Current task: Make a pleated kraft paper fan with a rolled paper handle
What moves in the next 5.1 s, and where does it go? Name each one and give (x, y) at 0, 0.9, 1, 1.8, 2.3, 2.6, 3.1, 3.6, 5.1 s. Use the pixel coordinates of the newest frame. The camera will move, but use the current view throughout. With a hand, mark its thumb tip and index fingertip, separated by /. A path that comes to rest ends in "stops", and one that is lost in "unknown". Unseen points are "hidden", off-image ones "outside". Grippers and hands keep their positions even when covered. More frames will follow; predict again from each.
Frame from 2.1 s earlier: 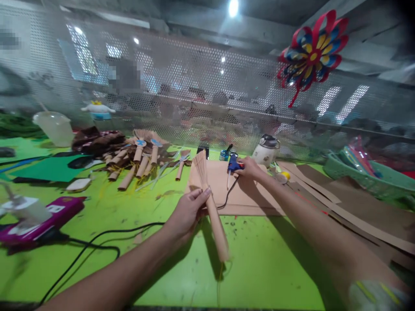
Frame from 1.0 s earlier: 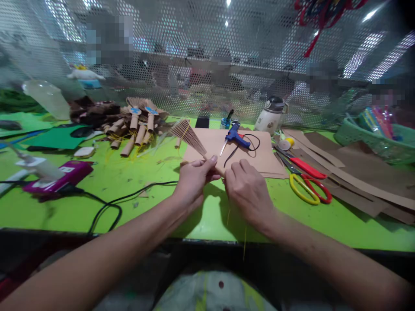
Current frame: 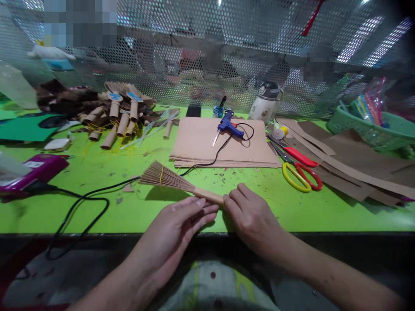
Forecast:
pleated kraft paper fan with rolled handle and yellow string: (193, 190) (187, 208) (187, 208) (192, 208) stops
left hand: (207, 202)/(214, 200) (204, 212)/(210, 213) (204, 214)/(209, 213) (200, 214)/(211, 209) (200, 210)/(211, 203) (197, 213)/(212, 202) (189, 210)/(207, 202) (187, 209)/(204, 202) (202, 212)/(209, 210)
right hand: (230, 206)/(225, 210) (225, 215)/(219, 216) (226, 218)/(217, 214) (235, 217)/(229, 212) (235, 211)/(232, 210) (235, 210)/(234, 213) (235, 209)/(235, 214) (234, 208)/(234, 213) (212, 238)/(210, 205)

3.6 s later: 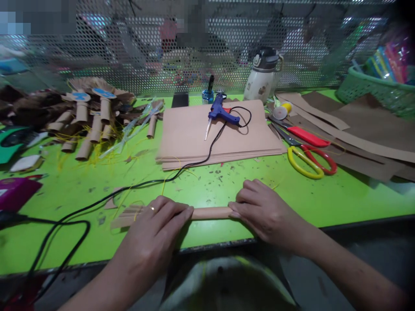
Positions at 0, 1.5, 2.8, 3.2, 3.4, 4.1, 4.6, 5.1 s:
pleated kraft paper fan with rolled handle and yellow string: (185, 214) (182, 217) (189, 209) (187, 214) (186, 212) (187, 209) (189, 160) (188, 137)
left hand: (180, 222)/(197, 211) (198, 222)/(206, 218) unknown
right hand: (235, 213)/(235, 216) (211, 253)/(205, 214) (204, 215)/(200, 209) (232, 219)/(220, 206) (231, 250)/(224, 209) (229, 210)/(222, 207) (232, 176)/(229, 176) (217, 156)/(213, 161)

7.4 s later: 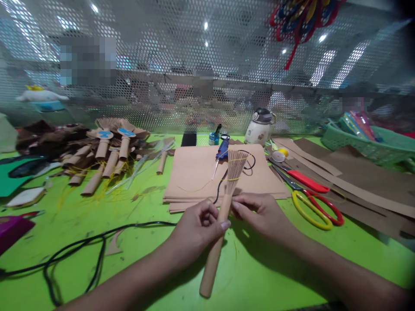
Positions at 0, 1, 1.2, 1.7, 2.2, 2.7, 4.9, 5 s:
pleated kraft paper fan with rolled handle and yellow string: (222, 218) (196, 189) (203, 196) (202, 199) (205, 202) (208, 212) (194, 191) (191, 183)
left hand: (232, 224)/(219, 223) (205, 185)/(199, 187) (212, 194)/(206, 198) (204, 188)/(210, 194) (208, 192)/(213, 194) (219, 203)/(218, 215) (200, 186)/(207, 188) (199, 185)/(206, 185)
right hand: (233, 204)/(227, 213) (235, 203)/(227, 209) (219, 233)/(215, 240) (211, 271)/(213, 266) (209, 276)/(214, 272) (235, 186)/(228, 182) unknown

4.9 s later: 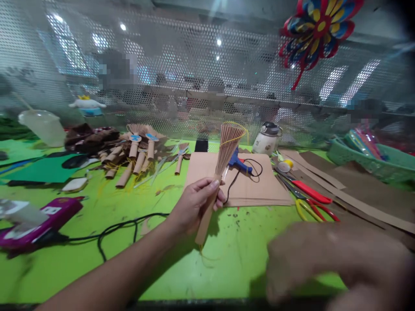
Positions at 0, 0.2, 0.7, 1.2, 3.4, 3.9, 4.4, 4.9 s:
pleated kraft paper fan with rolled handle and yellow string: (215, 186) (213, 179) (224, 183) (211, 181) (204, 179) (201, 176) (210, 178) (213, 179)
left hand: (220, 182)/(224, 185) (219, 181)/(223, 182) (227, 189)/(228, 196) (220, 181)/(218, 189) (211, 173)/(215, 178) (205, 169)/(211, 172) (211, 178)/(221, 180) (213, 179)/(221, 182)
right hand: (308, 306)/(264, 274) (272, 182)/(263, 184) (249, 124)/(249, 131) (244, 169)/(253, 189) (208, 144)/(202, 157) (195, 284)/(192, 278) (226, 123)/(233, 134) (252, 104)/(251, 117)

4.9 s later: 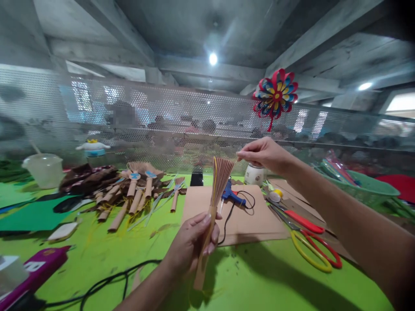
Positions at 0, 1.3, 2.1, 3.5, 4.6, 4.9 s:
pleated kraft paper fan with rolled handle and yellow string: (212, 216) (214, 223) (202, 206) (198, 210) (197, 210) (216, 219)
left hand: (212, 216)/(219, 219) (214, 220)/(222, 223) (202, 205)/(209, 203) (199, 205)/(204, 204) (195, 206)/(202, 205) (213, 217)/(218, 217)
right hand: (238, 155)/(239, 162) (246, 146)/(248, 153) (208, 240)/(213, 260) (200, 279)/(193, 261) (226, 244)/(228, 260) (253, 242)/(259, 258)

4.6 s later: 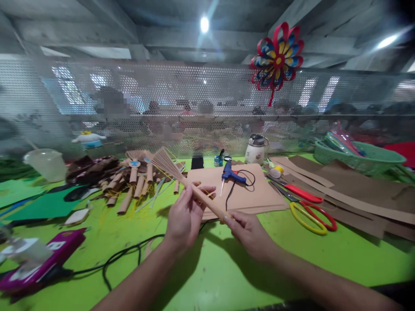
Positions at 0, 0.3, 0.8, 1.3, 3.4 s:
pleated kraft paper fan with rolled handle and yellow string: (195, 189) (214, 196) (227, 233) (220, 240) (211, 244)
left hand: (192, 186)/(199, 184) (211, 194)/(216, 194) (235, 261)/(242, 242) (219, 246)/(224, 249) (218, 242)/(219, 250)
right hand: (224, 217)/(227, 230) (250, 214)/(256, 226) (278, 238)/(284, 251) (271, 232)/(276, 242) (260, 209)/(261, 220)

